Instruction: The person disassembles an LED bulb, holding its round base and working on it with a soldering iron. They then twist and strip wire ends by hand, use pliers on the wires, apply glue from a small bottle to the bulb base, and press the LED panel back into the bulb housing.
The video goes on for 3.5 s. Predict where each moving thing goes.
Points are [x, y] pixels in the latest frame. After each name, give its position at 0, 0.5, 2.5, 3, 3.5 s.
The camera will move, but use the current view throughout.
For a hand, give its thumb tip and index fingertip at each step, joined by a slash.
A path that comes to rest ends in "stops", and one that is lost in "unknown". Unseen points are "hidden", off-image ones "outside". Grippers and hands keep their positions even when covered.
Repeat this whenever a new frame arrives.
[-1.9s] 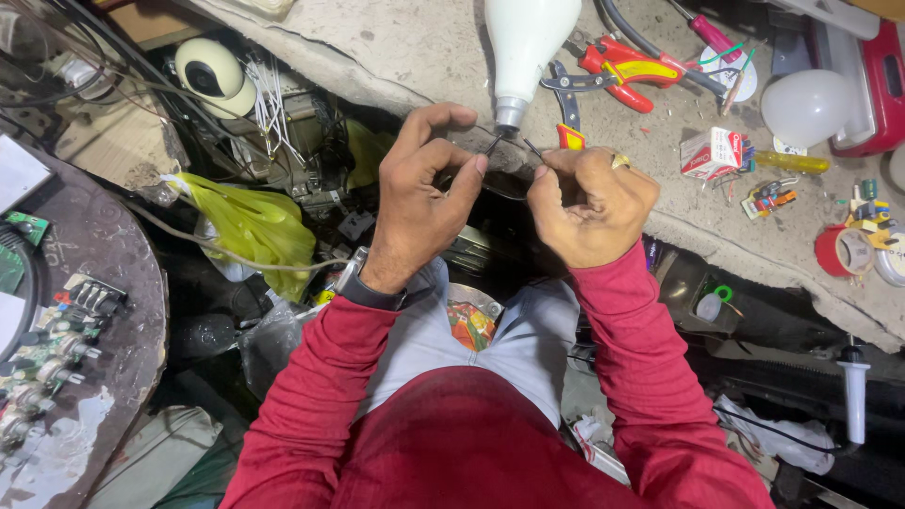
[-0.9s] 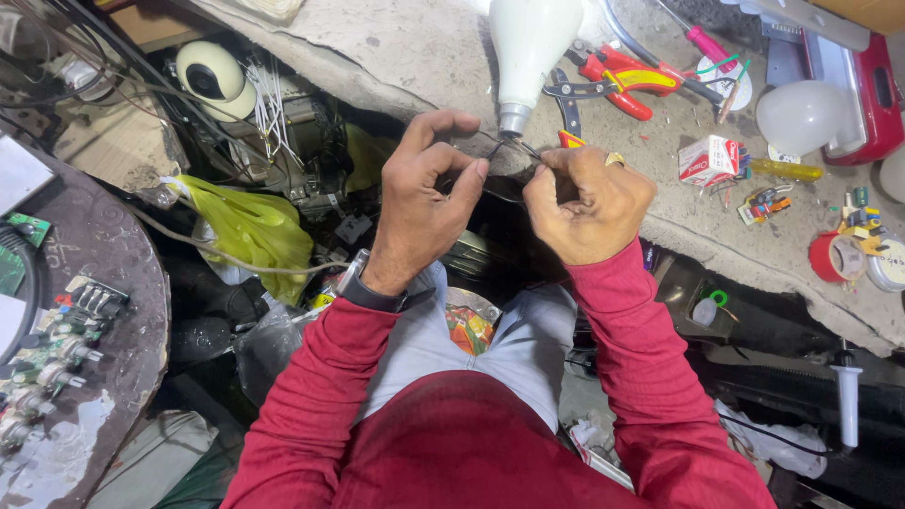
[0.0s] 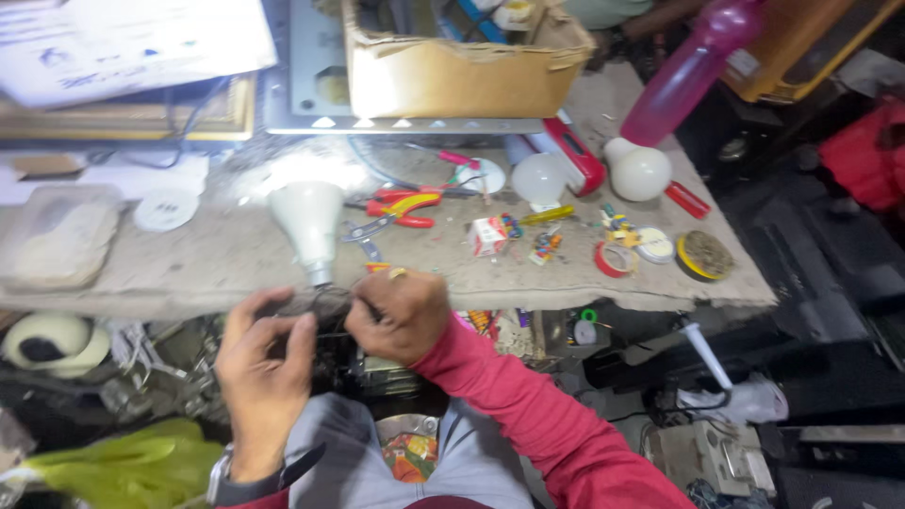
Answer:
white LED bulb without dome: [308, 223] [308, 223] [308, 223] [308, 223] [333, 207]
grey test cable with bare leads: [328, 314] [443, 387] hidden [335, 492] [335, 492]
left hand: [306, 321]/[300, 323] [445, 381]/[441, 380] unknown
right hand: [356, 301]/[360, 298] [505, 381]/[518, 346] [533, 419]/[535, 408] [555, 368]/[550, 361] [569, 195]/[596, 158]

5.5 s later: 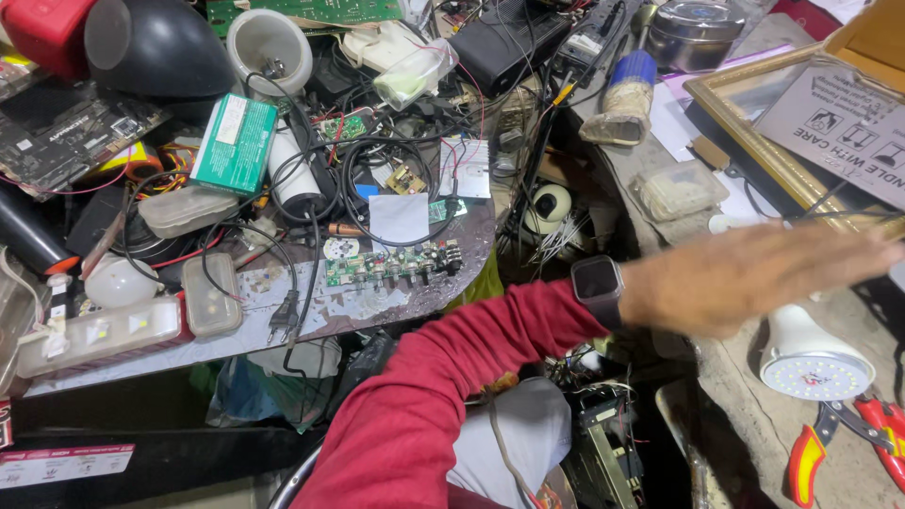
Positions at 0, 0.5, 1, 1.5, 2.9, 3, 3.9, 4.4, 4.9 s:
left hand: [751, 261]/[866, 223] [418, 94]/[414, 44] [423, 120]/[418, 90] [705, 168]/[724, 103] outside outside outside outside outside

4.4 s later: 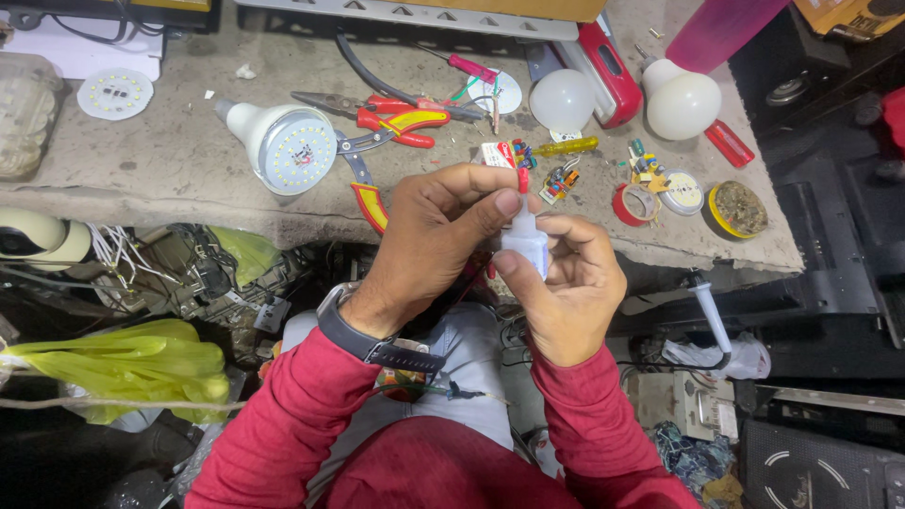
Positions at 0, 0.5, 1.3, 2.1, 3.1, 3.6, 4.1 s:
small glue bottle with red tip: [525, 240] [540, 258] [520, 276] [479, 257] [487, 242] stops
left hand: [509, 201]/[522, 187] [516, 207]/[526, 195] [504, 243]/[513, 218] [489, 272]/[484, 220] [476, 279]/[474, 230] [477, 279]/[476, 230] [484, 287]/[481, 236]
right hand: [506, 259]/[541, 226] [519, 248]/[556, 236] [501, 270]/[528, 262] [512, 232]/[512, 218] [506, 230]/[506, 228] stops

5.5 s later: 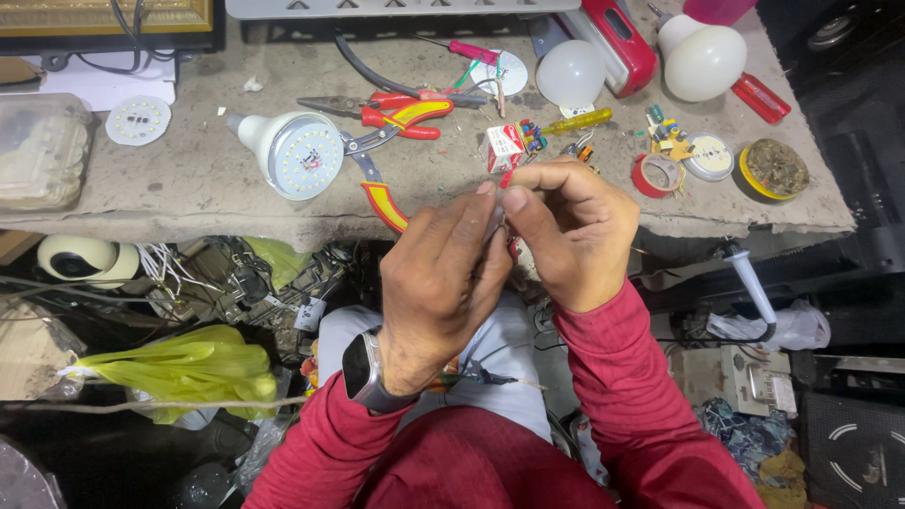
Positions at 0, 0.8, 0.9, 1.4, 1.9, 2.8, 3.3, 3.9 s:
small glue bottle with red tip: [499, 209] [488, 248] [487, 250] [472, 243] [478, 229] [464, 262] [457, 231] [466, 227]
left hand: [499, 235]/[489, 185] [494, 265]/[494, 210] [484, 262]/[501, 212] [482, 254]/[482, 207] [467, 234]/[490, 215] [431, 207]/[487, 228] [484, 218]/[472, 200] [496, 213]/[467, 199]
right hand: [514, 193]/[514, 184] [517, 194]/[514, 195] [524, 194]/[512, 192] [501, 191]/[500, 192] [510, 187]/[511, 197] [543, 195]/[535, 186] [545, 176]/[537, 163] [526, 191]/[523, 163]

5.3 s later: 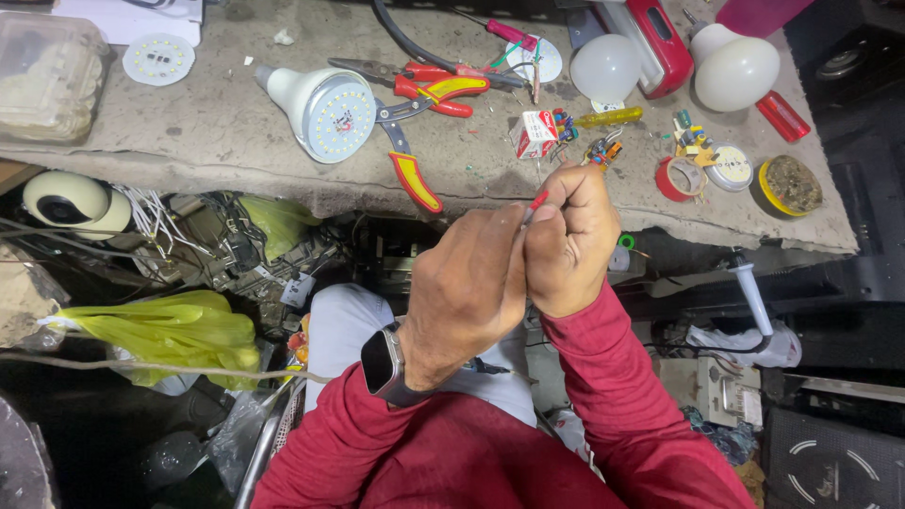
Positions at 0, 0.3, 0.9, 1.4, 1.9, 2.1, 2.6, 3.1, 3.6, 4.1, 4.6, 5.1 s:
small glue bottle with red tip: [529, 215] [523, 236] [461, 219] [504, 155] [529, 139] [532, 142] [526, 133] [506, 169] [383, 241] [379, 232] [415, 209] [440, 174]
red and yellow wire stripper: [407, 117] [407, 117] [407, 117] [407, 117] [407, 117] [407, 117] [407, 117] [407, 117] [427, 131] [541, 152] [513, 137] [507, 164]
left hand: [522, 239]/[518, 209] [518, 257]/[520, 220] [479, 217]/[472, 194] [510, 155]/[518, 145] [518, 145]/[526, 151] [521, 144]/[524, 150] [514, 135]/[521, 140] [526, 158]/[527, 158] [407, 223]/[418, 211] [399, 211]/[409, 201] [425, 202]/[441, 192] [443, 169]/[461, 161]
right hand: [547, 206]/[552, 205] [544, 207]/[562, 210] [680, 128]/[661, 158] [549, 142]/[550, 123] [546, 142]/[549, 135] [549, 140]/[552, 146] [553, 125]/[560, 130] [552, 99]/[557, 87] [437, 220]/[437, 81] [524, 104]/[496, 57] [509, 126]/outside [521, 234]/[476, 87]

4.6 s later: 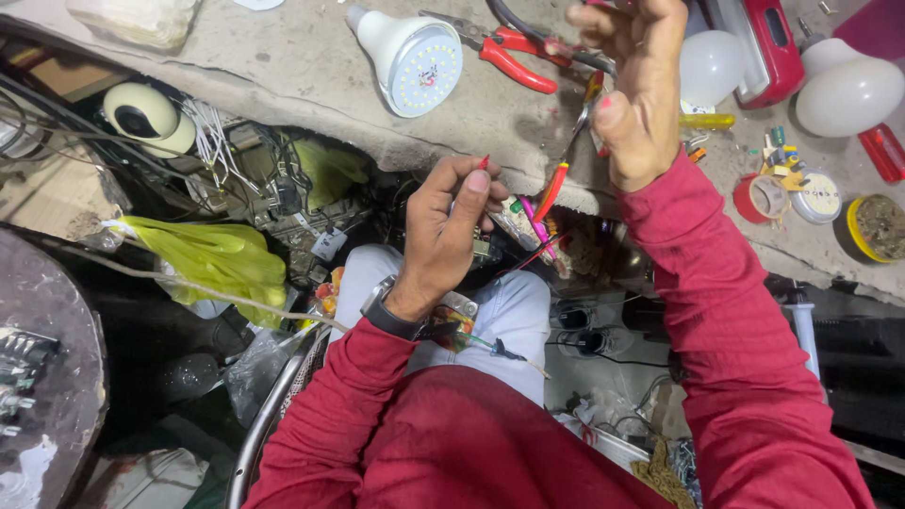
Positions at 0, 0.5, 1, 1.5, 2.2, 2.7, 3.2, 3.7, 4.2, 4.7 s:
small glue bottle with red tip: [468, 184] [499, 153] [476, 137] [479, 146] [493, 152] [498, 131] [485, 161] [486, 135] [502, 130] [512, 130]
red and yellow wire stripper: [580, 127] [561, 154] [622, 101] [549, 190] [548, 200] [550, 183] [565, 183] [596, 144] [549, 184] [565, 192]
left hand: [480, 178]/[496, 171] [505, 148]/[522, 144] [482, 137]/[501, 135] [487, 150]/[499, 139] [497, 159]/[498, 135] [504, 139]/[505, 120] [553, 205]/[504, 176] [553, 147]/[501, 155] [494, 126]/[505, 136] [511, 131]/[513, 130]
right hand: [592, 112]/outside [567, 228]/[553, 69] [588, 171]/[607, 19] [550, 240]/[534, 132] [548, 247]/[539, 146] [552, 232]/[538, 143] [612, 249]/[533, 198] [621, 218]/[562, 157] [567, 259]/[524, 161] [596, 268]/[549, 210]

